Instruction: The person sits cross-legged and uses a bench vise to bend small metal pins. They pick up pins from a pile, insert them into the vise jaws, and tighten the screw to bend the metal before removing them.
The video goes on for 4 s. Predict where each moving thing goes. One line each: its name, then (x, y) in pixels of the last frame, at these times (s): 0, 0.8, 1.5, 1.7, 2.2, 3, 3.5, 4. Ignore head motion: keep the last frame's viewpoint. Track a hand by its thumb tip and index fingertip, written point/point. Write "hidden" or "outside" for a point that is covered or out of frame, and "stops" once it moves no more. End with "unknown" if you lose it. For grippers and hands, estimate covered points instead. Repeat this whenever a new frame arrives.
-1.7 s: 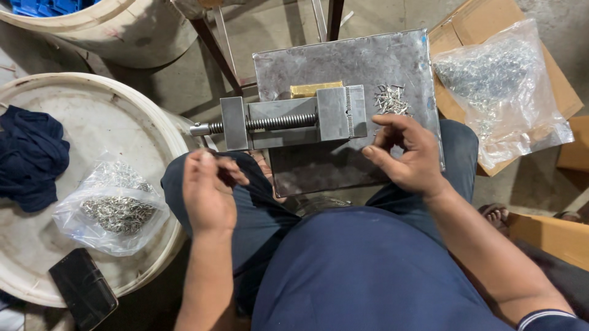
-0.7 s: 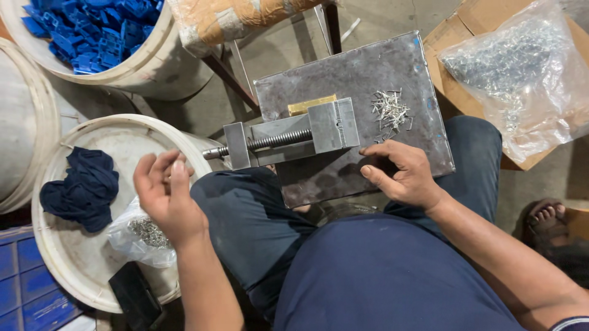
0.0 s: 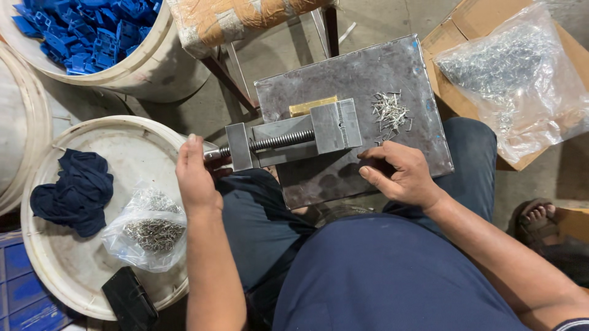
steel vise screw with T-handle: (212, 157) (216, 146) (203, 138) (202, 138) (210, 130) (197, 166) (209, 154) (209, 153)
brass bar: (313, 106) (313, 106) (313, 106) (313, 106) (313, 106) (283, 121) (294, 101) (352, 78)
left hand: (191, 138)/(203, 136) (219, 142)/(201, 123) (220, 121)/(210, 137) (222, 118)/(215, 130) (221, 107)/(217, 123) (209, 116)/(227, 135) (214, 154)/(200, 141) (231, 189)/(195, 179)
right hand: (363, 170)/(364, 157) (356, 165)/(364, 131) (304, 167)/(281, 111) (303, 164)/(285, 120) (306, 153)/(285, 104) (266, 143)/(246, 117) (296, 123)/(273, 99) (352, 94)/(339, 69)

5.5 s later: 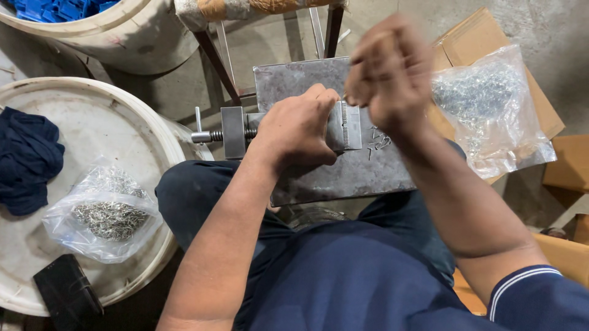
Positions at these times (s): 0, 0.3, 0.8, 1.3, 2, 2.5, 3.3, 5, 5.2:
brass bar: (352, 99) (343, 115) (344, 126) (346, 143) (348, 147) (345, 133) (359, 94) (306, 99) (306, 99)
left hand: (330, 153)/(330, 110) (330, 153)/(329, 111) (330, 154)/(329, 111) (330, 151)/(330, 107) (328, 156)/(329, 104) (329, 152)/(331, 105) (332, 156)/(334, 101) (225, 4)/outside (196, 54)/(193, 62)
right hand: (385, 38)/(364, 57) (369, 63)/(355, 84) (373, 80)/(358, 94) (377, 107)/(360, 123) (376, 114)/(365, 133) (369, 99)/(363, 119) (411, 41)/(382, 69) (311, 144)/(321, 76) (309, 146)/(320, 77)

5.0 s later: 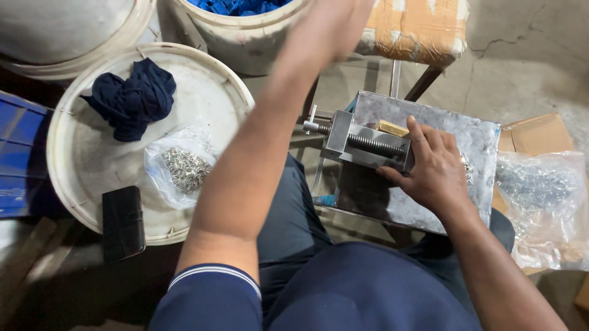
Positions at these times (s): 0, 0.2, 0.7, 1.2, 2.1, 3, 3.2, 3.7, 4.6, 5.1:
bunch of small metal pins: (440, 160) (440, 160) (440, 160) (440, 160) hidden (410, 199) (411, 199) (414, 203) (386, 213) (379, 213)
left hand: (364, 41)/(346, 29) (317, 69)/(305, 74) (296, 143)/(291, 123) (289, 125)/(283, 108) (383, 156)/(423, 184) (407, 187)/(418, 196) (405, 188)/(413, 195) (402, 189)/(408, 196) (376, 201)/(380, 212) (381, 200)/(384, 213)
right hand: (382, 172)/(414, 119) (381, 172)/(414, 119) (415, 200)/(471, 164) (432, 218)/(468, 195) (407, 206)/(435, 150) (453, 226)/(492, 199) (451, 225)/(476, 199) (446, 224)/(465, 200) (415, 210)/(418, 201) (399, 197)/(407, 193)

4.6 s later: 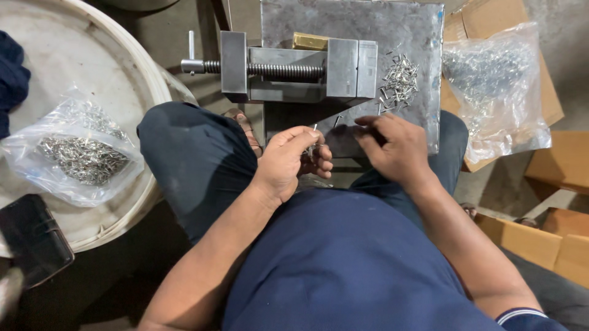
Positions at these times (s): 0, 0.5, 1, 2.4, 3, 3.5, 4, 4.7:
bunch of small metal pins: (312, 148) (311, 150) (307, 151) (311, 160) hidden hidden hidden hidden
left hand: (314, 133)/(320, 144) (318, 131)/(324, 144) (316, 132)/(320, 144) (322, 137)/(329, 147) (184, 118)/(192, 123) (60, 140)/(72, 146) (42, 135)/(52, 134) (186, 146)/(188, 157)
right hand: (359, 132)/(362, 121) (341, 122)/(349, 114) (344, 125)/(354, 115) (340, 137)/(343, 136) (374, 114)/(375, 114) unknown

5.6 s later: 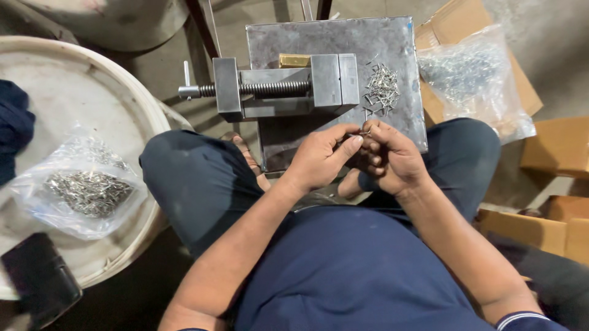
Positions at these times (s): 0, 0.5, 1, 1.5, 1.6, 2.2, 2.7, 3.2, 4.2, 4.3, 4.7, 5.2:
small metal pin: (361, 134) (351, 142) (374, 135) (379, 128) (377, 128) (377, 127) (378, 127) (377, 127) (375, 127) (376, 126) (376, 125) (378, 115)
left hand: (357, 141)/(358, 131) (345, 140)/(344, 149) (150, 79)/(147, 74) (183, 60)/(189, 61) (180, 63)/(184, 63) (181, 90)/(183, 81) (209, 108)/(211, 75) (203, 97)/(206, 73) (212, 105)/(206, 69) (214, 104)/(206, 69) (214, 102)/(206, 66) (215, 109)/(198, 58)
right hand: (377, 127)/(372, 135) (356, 148)/(356, 142) (385, 135)/(386, 132) (387, 130)/(386, 125) (384, 129)/(384, 126) (385, 128)/(384, 126) (387, 128)/(386, 125) (386, 128)/(386, 123) (384, 127)/(385, 123) (385, 126)/(386, 121) (385, 125)/(385, 120) (387, 115)/(388, 110)

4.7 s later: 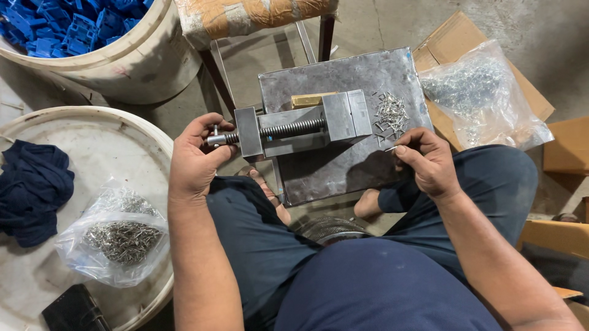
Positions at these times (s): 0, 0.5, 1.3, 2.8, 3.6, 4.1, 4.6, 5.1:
small metal pin: (390, 149) (392, 139) (354, 102) (358, 101) (358, 101) (358, 101) (358, 101) hidden
small metal pin: hidden hidden hidden (389, 146) (372, 155) (370, 160) (383, 136) (360, 99)
left hand: (235, 145)/(226, 114) (236, 152)/(218, 108) (343, 180)/(336, 169) (370, 171)/(364, 154) (372, 172)/(364, 166) (368, 170)/(361, 170) (364, 173)/(361, 165) (360, 168)/(359, 155)
right hand: (399, 148)/(399, 142) (400, 137)/(400, 133) (360, 103)/(360, 96) (393, 147)/(397, 143) (381, 152)/(380, 157) (379, 158)/(378, 160) (380, 137)/(384, 133) (367, 97)/(371, 92)

